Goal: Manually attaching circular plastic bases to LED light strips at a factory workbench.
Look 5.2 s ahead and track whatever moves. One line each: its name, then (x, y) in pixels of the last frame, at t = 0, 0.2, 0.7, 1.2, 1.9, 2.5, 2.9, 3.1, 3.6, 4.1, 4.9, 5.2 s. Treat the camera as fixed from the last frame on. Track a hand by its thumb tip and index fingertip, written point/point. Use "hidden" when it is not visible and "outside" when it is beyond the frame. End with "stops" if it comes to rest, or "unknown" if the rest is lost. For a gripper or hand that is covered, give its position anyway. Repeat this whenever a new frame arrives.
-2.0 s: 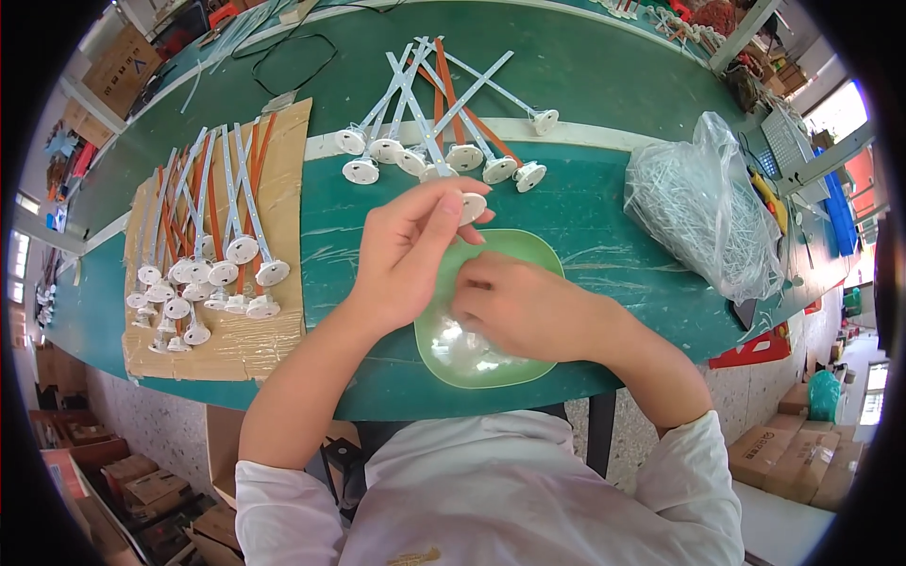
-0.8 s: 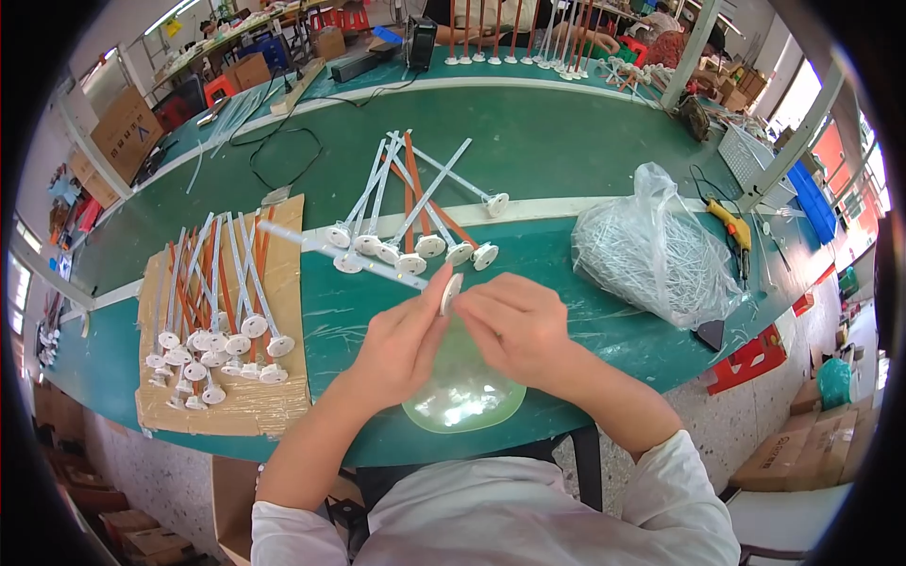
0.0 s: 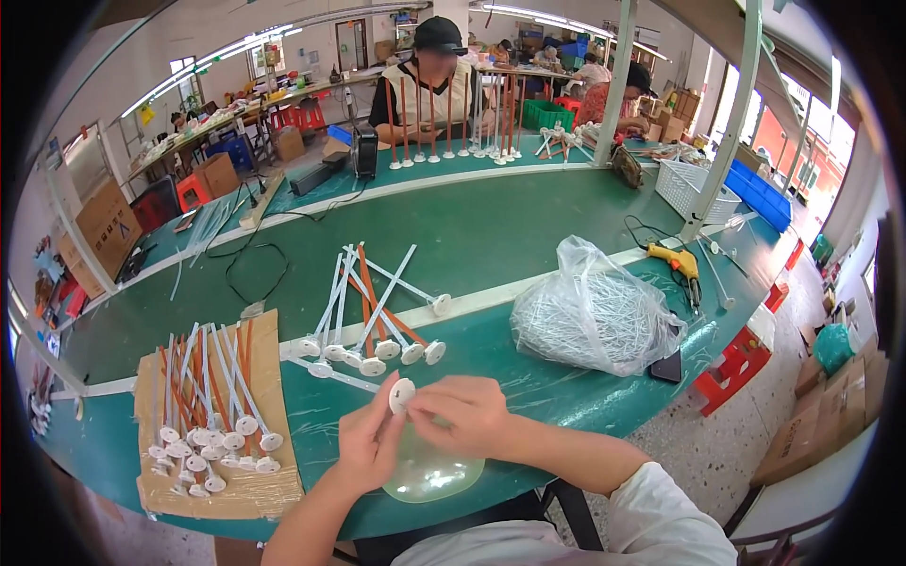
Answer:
LED strip with round white base: (350, 379) (352, 380) (331, 369) (279, 310) (150, 363) hidden hidden hidden hidden hidden hidden hidden
LED strip with round white base: (382, 303) (382, 303) (382, 303) (382, 303) (382, 303) (382, 303) (382, 303) (382, 303) (368, 320) (370, 298) (362, 302) (396, 325)
left hand: (404, 415)/(400, 373) (405, 417)/(400, 376) (405, 414)/(405, 376) (353, 377)/(348, 347) (179, 415)/(183, 406) (209, 383)/(202, 359) (306, 355)/(317, 328) (339, 364)/(347, 337) (376, 370)/(375, 361) (386, 398)/(384, 377) (388, 398)/(401, 381) (399, 396)/(407, 376)
right hand: (416, 413)/(416, 405) (417, 414)/(419, 404) (418, 413)/(410, 401) (421, 391)/(411, 384) (423, 378)/(418, 372) (424, 384)/(417, 378) (425, 398)/(417, 393) (426, 401)/(417, 397) (415, 393)/(412, 372) (419, 398)/(404, 382) (414, 403)/(407, 392) (417, 402)/(407, 391)

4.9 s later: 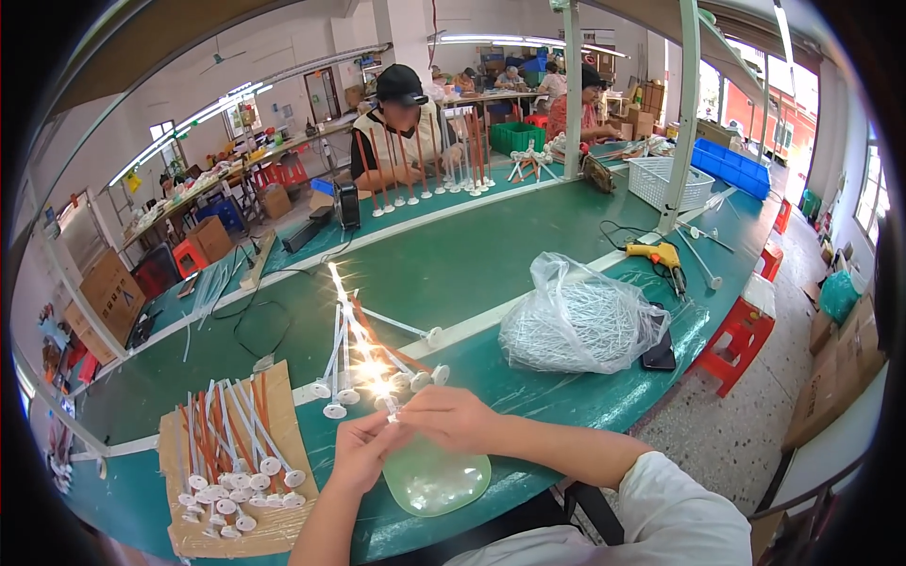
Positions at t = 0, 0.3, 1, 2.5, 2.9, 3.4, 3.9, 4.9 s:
LED strip with round white base: (362, 344) (395, 361) (351, 389) (343, 390) (353, 395) (344, 397) (350, 400) (327, 421)
left hand: (396, 426)/(406, 409) (406, 423)/(411, 404) (404, 428)/(401, 407) (395, 434)/(384, 398) (400, 433)/(385, 410) (388, 426)/(373, 406) (394, 433)/(380, 412) (388, 438)/(376, 392)
right hand: (419, 426)/(410, 417) (421, 425)/(410, 415) (437, 482)/(430, 473) (419, 437)/(418, 441) (416, 424)/(412, 428) (418, 438)/(413, 424) (413, 429)/(412, 421) (421, 432)/(418, 427)

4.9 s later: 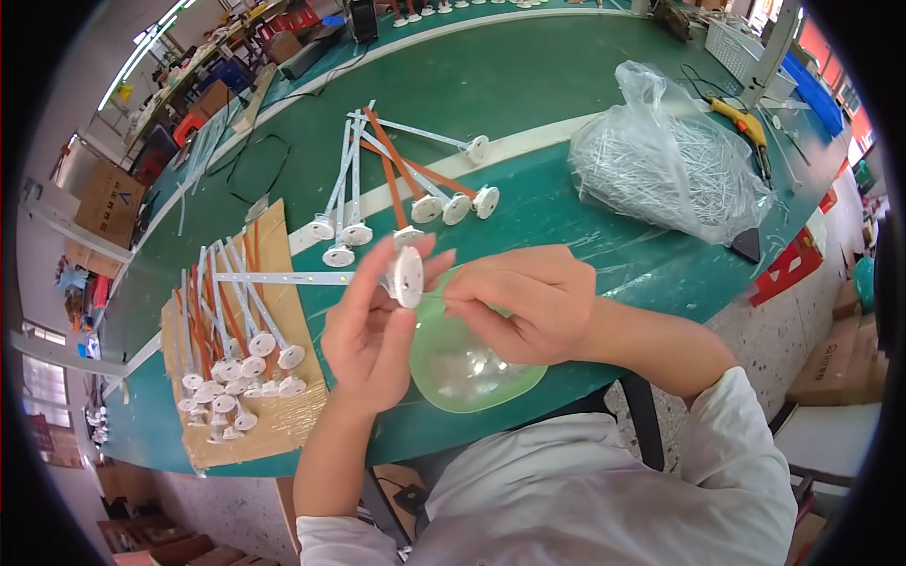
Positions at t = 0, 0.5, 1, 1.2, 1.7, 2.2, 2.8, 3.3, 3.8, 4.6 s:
LED strip with round white base: (320, 279) (323, 305) (310, 298) (329, 230) (318, 214) (331, 210) hidden hidden hidden hidden
left hand: (410, 302)/(392, 228) (432, 319)/(416, 251) (444, 318)/(442, 260) (429, 299)/(431, 248) (393, 250)/(392, 222) (393, 253)/(395, 224) (173, 308)/(178, 290) (189, 366)/(184, 347) (322, 225)/(311, 213) (396, 254)/(383, 224)
right hand: (461, 294)/(459, 289) (462, 299)/(458, 294) (460, 306)/(452, 294) (458, 299)/(445, 286) (541, 484)/(413, 493) outside (477, 496)/(443, 491) (483, 258)/(448, 241) (471, 100)/(453, 88) (448, 221)/(437, 211)

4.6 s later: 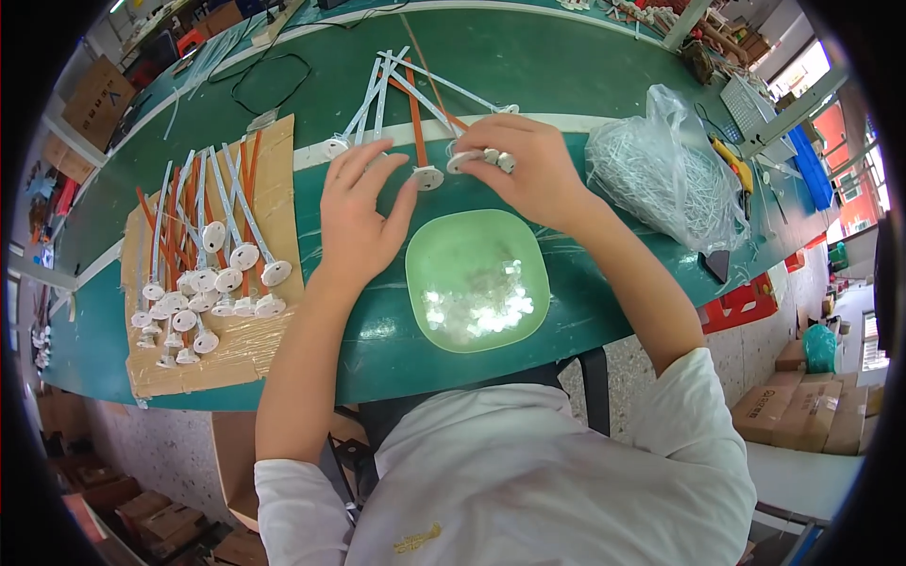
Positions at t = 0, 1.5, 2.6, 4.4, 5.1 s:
LED strip with round white base: (435, 92) (364, 132) (340, 132) (366, 162) (369, 158)
left hand: (414, 187)/(410, 155) (395, 234)/(403, 209) (402, 216)/(402, 180) (447, 233)/(427, 174) (439, 230)/(414, 170)
right hand: (474, 168)/(468, 156) (469, 243)/(476, 225) (446, 256)/(459, 243) (473, 227)/(465, 220) (472, 228)/(472, 223)

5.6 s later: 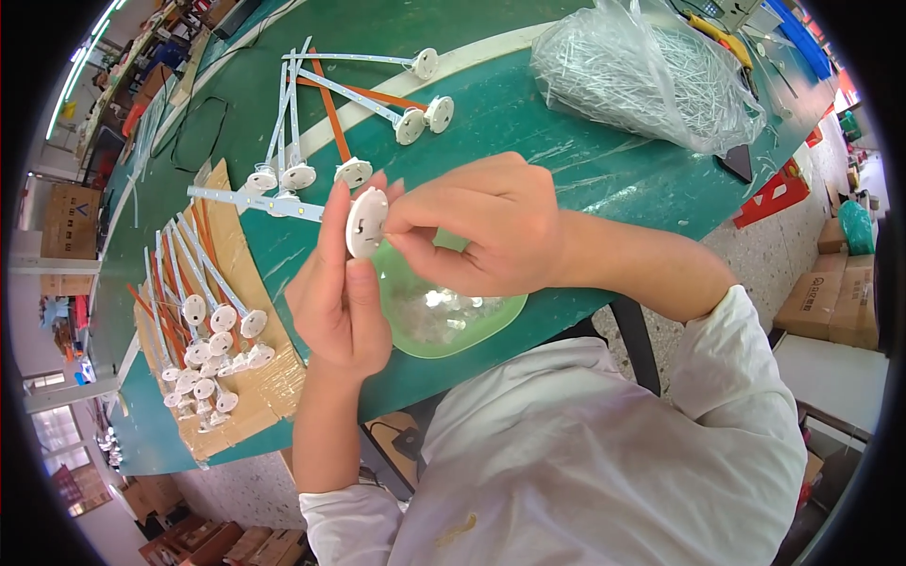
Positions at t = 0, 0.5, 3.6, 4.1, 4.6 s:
left hand: (361, 248)/(339, 173) (372, 260)/(347, 198) (195, 334)/(189, 325) (235, 226)/(214, 212) (285, 184)/(266, 164)
right hand: (411, 223)/(405, 222) (401, 239)/(396, 241) unknown

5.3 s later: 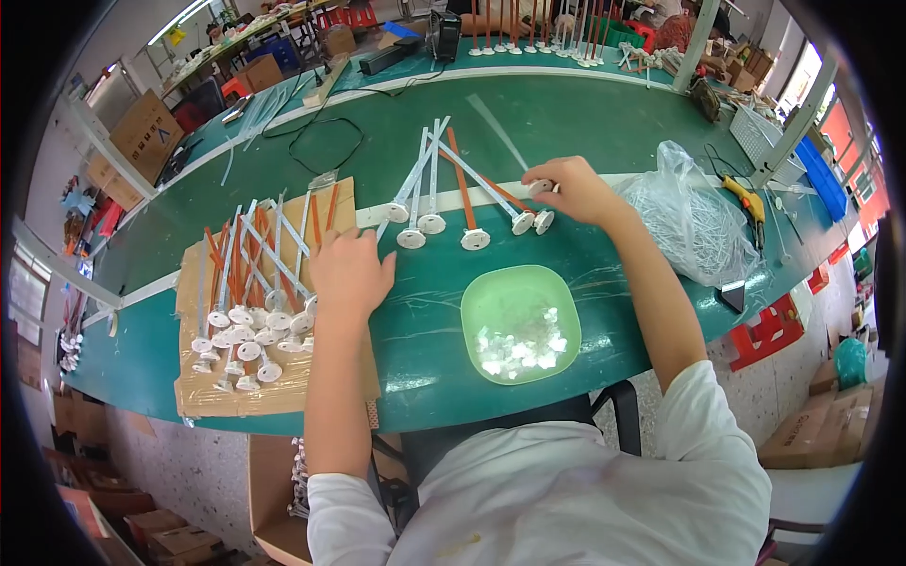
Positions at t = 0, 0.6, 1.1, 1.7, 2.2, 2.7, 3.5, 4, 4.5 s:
LED strip with round white base: (507, 143) (554, 124) (542, 153) (485, 190) (494, 201) (490, 202) (531, 207) (530, 214) (414, 177)
left hand: (391, 256)/(373, 248) (333, 274)/(316, 261) (352, 255)/(336, 241) (515, 279)/(530, 257) (515, 294)/(525, 259) (507, 285)/(525, 255) (529, 304)/(524, 268) (487, 278)/(482, 251) (442, 221)/(410, 194)
right hand: (545, 199)/(529, 185) (574, 212)/(567, 195) (552, 238)/(547, 211) (531, 287)/(536, 262) (538, 281)/(537, 276) (542, 282)/(536, 277) (531, 270)/(527, 252) (548, 241)/(540, 235) (565, 207)/(561, 204)

